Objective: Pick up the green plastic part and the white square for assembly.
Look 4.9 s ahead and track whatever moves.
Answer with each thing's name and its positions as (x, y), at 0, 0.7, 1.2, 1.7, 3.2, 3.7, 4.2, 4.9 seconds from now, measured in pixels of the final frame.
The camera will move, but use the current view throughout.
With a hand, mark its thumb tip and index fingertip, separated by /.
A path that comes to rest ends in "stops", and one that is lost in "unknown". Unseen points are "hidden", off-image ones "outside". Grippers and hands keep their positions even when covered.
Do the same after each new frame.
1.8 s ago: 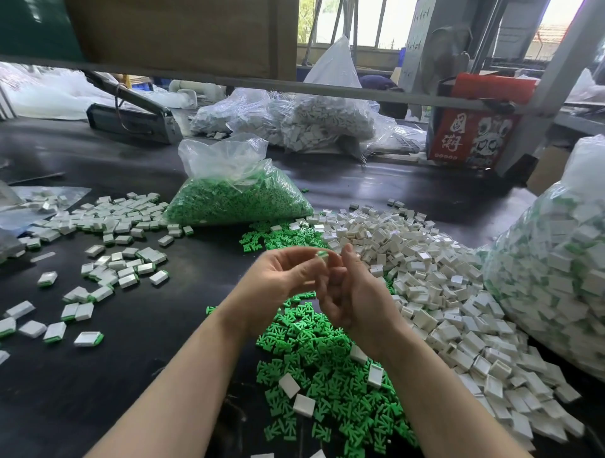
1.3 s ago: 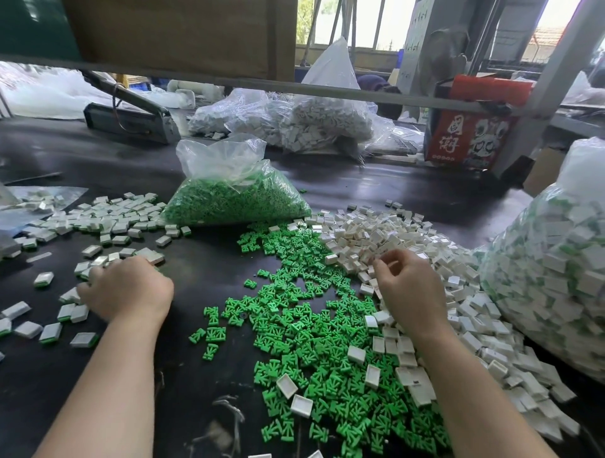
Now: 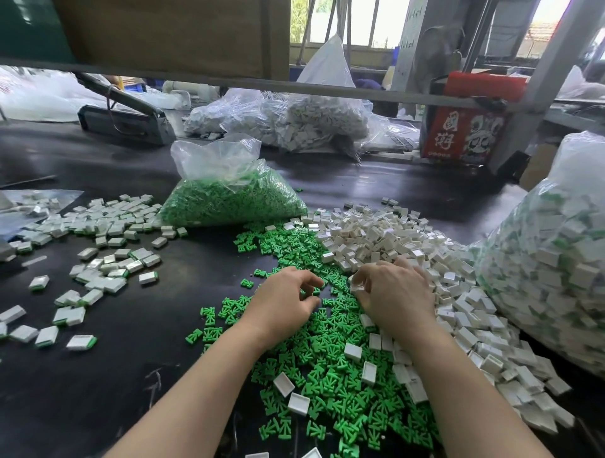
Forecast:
white square plastic shell: (356, 282) (309, 259) (322, 256) (309, 247) (316, 261) hidden hidden hidden
left hand: (320, 294)/(325, 282) (310, 258)/(312, 257) (326, 256)/(326, 251) (303, 244)/(321, 238) (319, 258)/(311, 281) (321, 268)/(322, 290) (327, 264)/(326, 287) (326, 263)/(325, 289)
right hand: (349, 279)/(349, 271) (327, 276)/(324, 270) (331, 276)/(330, 274) (326, 254)/(328, 245) (322, 262)/(316, 275) (325, 264)/(326, 296) (327, 260)/(321, 299) (330, 261)/(324, 303)

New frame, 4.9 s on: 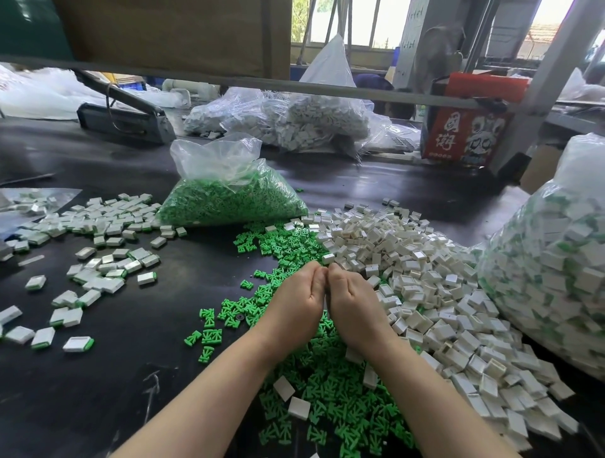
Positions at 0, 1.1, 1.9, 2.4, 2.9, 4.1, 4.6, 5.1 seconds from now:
left hand: (327, 265)/(326, 291) (327, 262)/(332, 288) (326, 260)/(329, 283) (323, 260)/(319, 287) (322, 259)/(327, 279) (313, 261)/(322, 284) (313, 264)/(319, 285) (318, 266)/(324, 285)
right hand: (332, 263)/(325, 305) (334, 260)/(330, 296) (335, 259)/(327, 295) (333, 254)/(331, 284) (333, 259)/(323, 286) (332, 258)/(329, 253) (328, 259)/(328, 261) (328, 260)/(329, 261)

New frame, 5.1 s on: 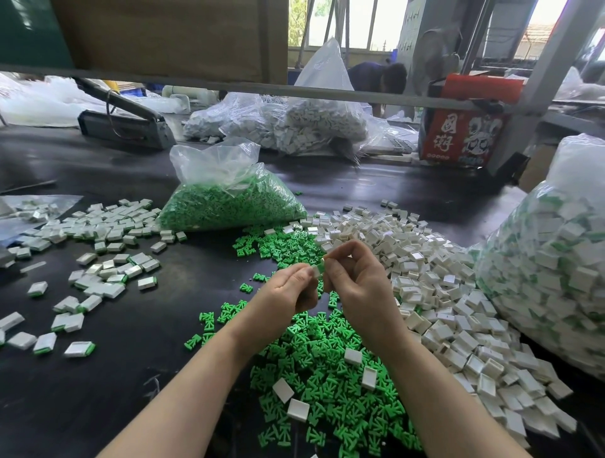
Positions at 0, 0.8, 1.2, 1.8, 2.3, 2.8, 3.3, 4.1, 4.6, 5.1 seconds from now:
white square plastic shell: (315, 270) (316, 267) (315, 269) (317, 275) (319, 279) (320, 283) hidden hidden (325, 277) hidden
small green plastic clip: (321, 266) (321, 264) (320, 266) (322, 273) (323, 279) (324, 283) hidden hidden (331, 274) hidden
left hand: (315, 268)/(322, 287) (315, 265)/(325, 285) (312, 267)/(328, 282) (325, 278)/(329, 297) (318, 277)/(324, 296) (322, 280)/(319, 302) (331, 281)/(337, 300) (329, 283)/(337, 298) (322, 276)/(324, 297) (329, 271)/(330, 291)
right hand: (325, 263)/(326, 264) (326, 260)/(326, 261) (322, 264)/(324, 265) (317, 272)/(315, 306) (327, 272)/(331, 301) (326, 278)/(334, 304) (318, 272)/(324, 310) (327, 275)/(326, 307) (337, 259)/(326, 295) (331, 264)/(328, 293)

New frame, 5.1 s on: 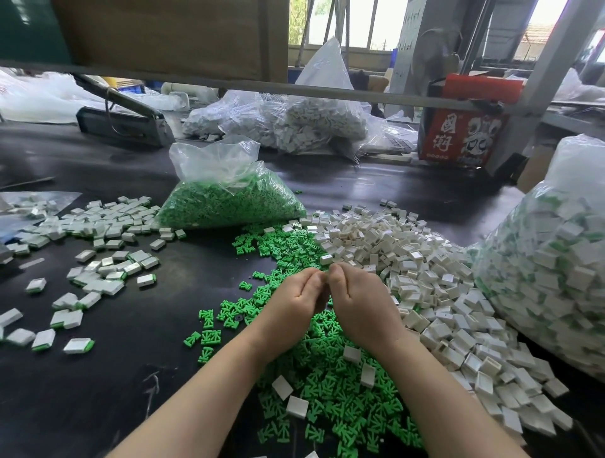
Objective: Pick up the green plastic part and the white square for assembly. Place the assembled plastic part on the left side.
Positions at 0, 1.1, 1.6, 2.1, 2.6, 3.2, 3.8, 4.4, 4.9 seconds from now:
small green plastic clip: hidden hidden hidden (321, 277) (328, 265) (331, 266) (328, 264) (327, 260) (354, 250)
left hand: (328, 269)/(330, 289) (326, 277)/(331, 298) (324, 275)/(332, 294) (318, 276)/(330, 274) (322, 267)/(328, 263) (326, 266)/(337, 261) (323, 266)/(329, 259) (320, 264)/(328, 259) (321, 260)/(326, 257)
right hand: (331, 263)/(327, 291) (327, 271)/(324, 308) (323, 268)/(324, 302) (324, 270)/(323, 297) (329, 258)/(311, 293) (331, 256)/(315, 277) (330, 257)/(323, 282) (329, 259)/(321, 275) (361, 246)/(352, 272)

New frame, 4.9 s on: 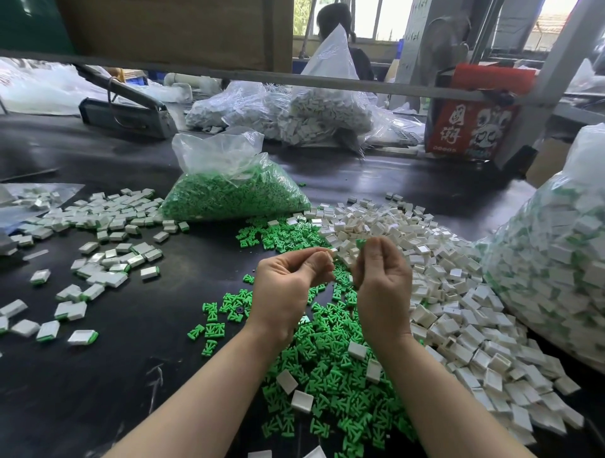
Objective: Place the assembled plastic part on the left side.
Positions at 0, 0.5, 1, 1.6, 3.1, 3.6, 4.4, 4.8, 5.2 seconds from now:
small green plastic clip: (360, 244) (334, 252) (338, 255) (340, 253) (337, 259) (337, 260) (336, 262) stops
left hand: (326, 254)/(332, 250) (328, 251)/(339, 248) (333, 257)/(339, 253) (335, 255)/(339, 257) (329, 261)/(341, 265) (331, 262)/(344, 261) (327, 263)/(342, 262) (328, 264)/(342, 264) (322, 261)/(340, 248)
right hand: (368, 239)/(358, 266) (339, 245)/(332, 267) (339, 248)/(324, 280) (341, 247)/(313, 262) (338, 243)/(315, 266) (340, 247)/(320, 260) (338, 249)/(315, 255) (339, 252)/(319, 256) (332, 254)/(315, 266)

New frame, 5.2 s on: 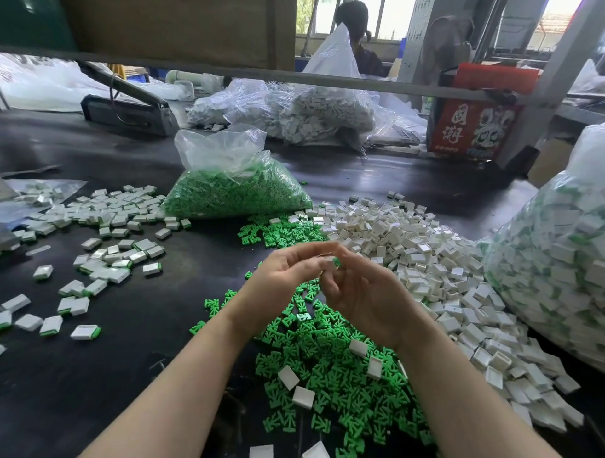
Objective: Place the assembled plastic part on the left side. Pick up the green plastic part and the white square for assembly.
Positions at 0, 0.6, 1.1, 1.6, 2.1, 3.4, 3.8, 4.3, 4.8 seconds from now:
white square plastic shell: (330, 261) (318, 438) stops
white square plastic shell: hidden hidden (369, 282) (345, 267) (314, 248) (322, 252) (320, 250) (321, 261) (321, 264)
small green plastic clip: hidden hidden hidden hidden (324, 278) (331, 244) (327, 246) (326, 255) (326, 262)
left hand: (324, 258)/(342, 245) (297, 255)/(303, 228) (310, 275)/(308, 242) (327, 265)/(329, 256) (320, 254)/(316, 245) (331, 256)/(328, 257) (326, 254)/(323, 254) (326, 262)/(323, 275) (324, 263)/(330, 278)
right hand: (334, 251)/(317, 263) (331, 279)/(323, 277) (362, 281)/(356, 260) (321, 260)/(321, 259) (328, 276)/(323, 276) (333, 247)/(336, 240) (332, 248)/(333, 241) (328, 256)/(330, 250) (329, 255)/(331, 287)

